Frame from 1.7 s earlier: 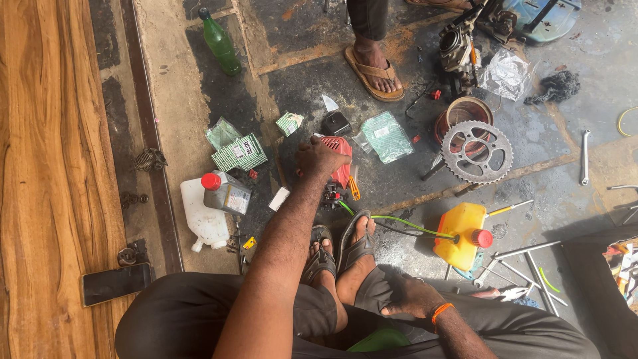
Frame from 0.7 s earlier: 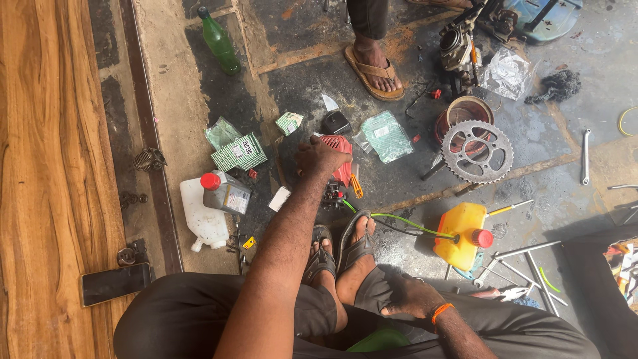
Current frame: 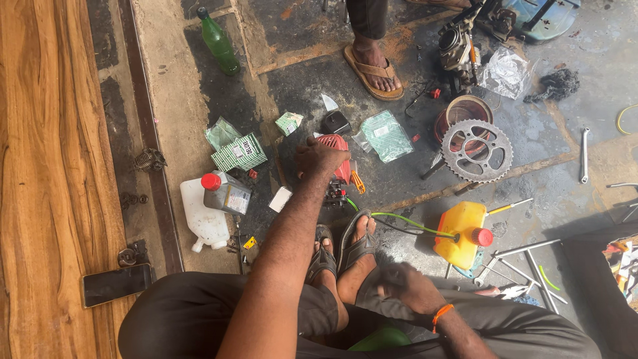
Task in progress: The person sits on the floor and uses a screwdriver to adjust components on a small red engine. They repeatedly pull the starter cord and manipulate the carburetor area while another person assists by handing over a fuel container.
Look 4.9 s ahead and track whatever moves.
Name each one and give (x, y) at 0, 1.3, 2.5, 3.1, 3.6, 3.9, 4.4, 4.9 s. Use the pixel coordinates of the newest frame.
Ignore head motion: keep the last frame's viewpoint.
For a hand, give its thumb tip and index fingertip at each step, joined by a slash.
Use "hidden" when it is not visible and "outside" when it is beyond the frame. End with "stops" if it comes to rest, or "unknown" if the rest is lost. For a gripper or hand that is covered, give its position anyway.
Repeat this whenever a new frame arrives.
left hand: (349, 157)/(306, 142) (337, 147)/(290, 147) (336, 148)/(291, 147) (335, 148)/(290, 149) (340, 151)/(295, 150) (342, 152)/(300, 153) stops
right hand: (379, 289)/(387, 264) (322, 209)/(313, 207) (322, 215)/(312, 217) (330, 214)/(326, 216) (364, 211)/(364, 210) (362, 212)/(360, 213) (366, 213)/(358, 212) (374, 216)/(373, 213)

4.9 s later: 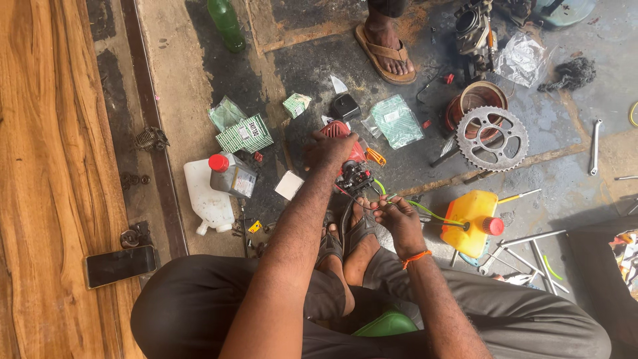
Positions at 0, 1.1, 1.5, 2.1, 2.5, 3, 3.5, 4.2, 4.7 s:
right hand: (385, 204)/(384, 201) (357, 182)/(364, 178) (356, 185)/(362, 180) (374, 198)/(360, 195) (366, 202)/(356, 201) (342, 195)/(331, 200) (342, 191)/(332, 199) (341, 191)/(331, 193) (341, 193)/(332, 192)

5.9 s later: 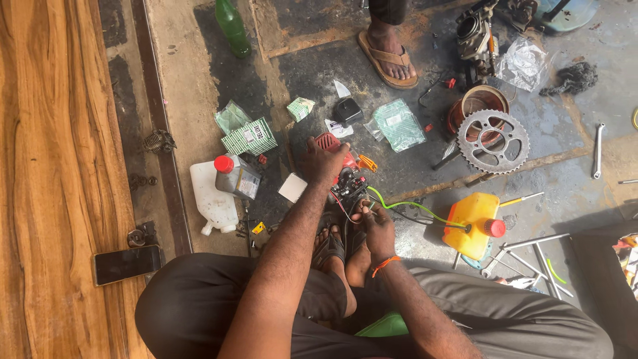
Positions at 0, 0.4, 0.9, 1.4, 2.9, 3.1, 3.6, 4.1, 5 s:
small red engine: (339, 169) (339, 167) (340, 168) (353, 161) (363, 161) (363, 163) (363, 157) (349, 155) (349, 157)
small screwdriver: hidden hidden hidden hidden (381, 182) (383, 179) (393, 177) (384, 177) hidden
left hand: (347, 146)/(308, 139) (352, 150)/(315, 136) (354, 153)/(322, 135) (371, 151)/(346, 123) (383, 154)/(343, 128) (384, 157)/(341, 128) (383, 155)/(346, 127) (372, 165)/(364, 169) (366, 178)/(362, 175)
right hand: (364, 209)/(361, 205) (362, 218)/(361, 220) (369, 207)/(370, 206) (367, 208)/(368, 206) (388, 188)/(392, 181) (388, 181)/(389, 174) (389, 180)/(390, 172) (381, 181)/(382, 178) (375, 182)/(379, 172)

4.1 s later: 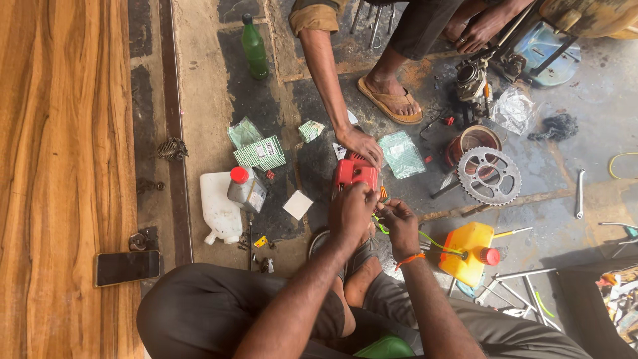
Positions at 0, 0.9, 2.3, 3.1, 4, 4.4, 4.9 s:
small screwdriver: (385, 203) hidden hidden hidden (401, 263) (395, 261) (398, 259)
left hand: (377, 191)/(368, 194) (370, 202)/(366, 199) (367, 207)/(365, 197) (359, 201)/(357, 199) (339, 214)/(337, 215) (343, 211)/(336, 209) (309, 224)/(298, 214)
right hand: (382, 207)/(382, 204) (378, 207)/(381, 198) (379, 206)/(379, 201) (380, 208)/(374, 205) (400, 259)/(395, 261) (389, 258)/(389, 257) (390, 258)/(393, 255)

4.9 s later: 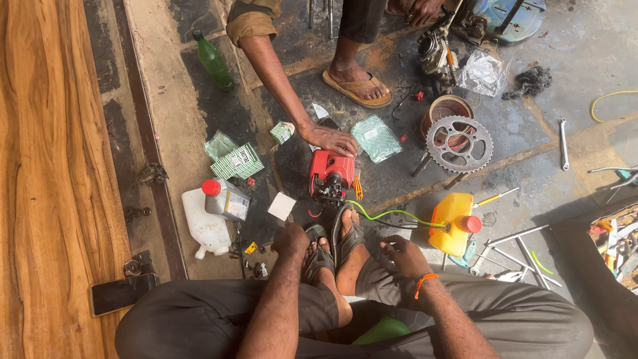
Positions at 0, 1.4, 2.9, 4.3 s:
small red engine: (331, 176) (322, 168) (320, 166) (322, 175)
small screwdriver: (391, 244) (332, 204) (323, 197) hidden
left hand: (300, 225)/(288, 218) (333, 166)/(300, 147) (329, 164)/(295, 145) (329, 172)/(300, 153)
right hand: (383, 246)/(387, 242) (332, 205)/(333, 208) (325, 197)/(329, 203) (331, 209)/(336, 210)

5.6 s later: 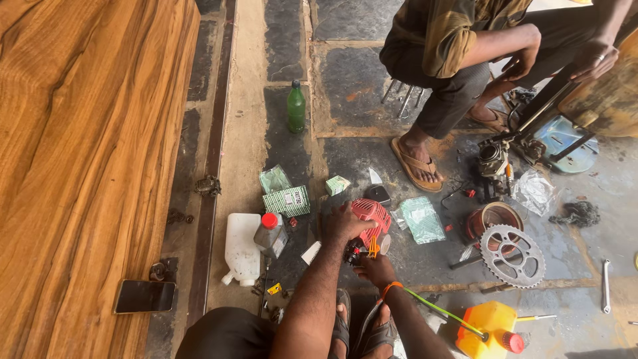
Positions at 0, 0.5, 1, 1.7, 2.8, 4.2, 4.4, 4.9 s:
small red engine: (367, 227) (367, 228) (365, 230) (359, 232) (359, 226) (351, 221) stops
left hand: (377, 226)/(348, 201) (376, 227)/(350, 201) (374, 226)/(346, 200) (368, 230)/(340, 202) (370, 223)/(341, 197) (360, 219)/(332, 193) stops
right hand: (362, 258)/(358, 261) (354, 260)/(355, 263) (349, 275)/(347, 263) (344, 272)/(345, 269) (358, 261)/(354, 261) (354, 259)/(354, 260) (350, 258)/(349, 260) (357, 259)/(356, 266)

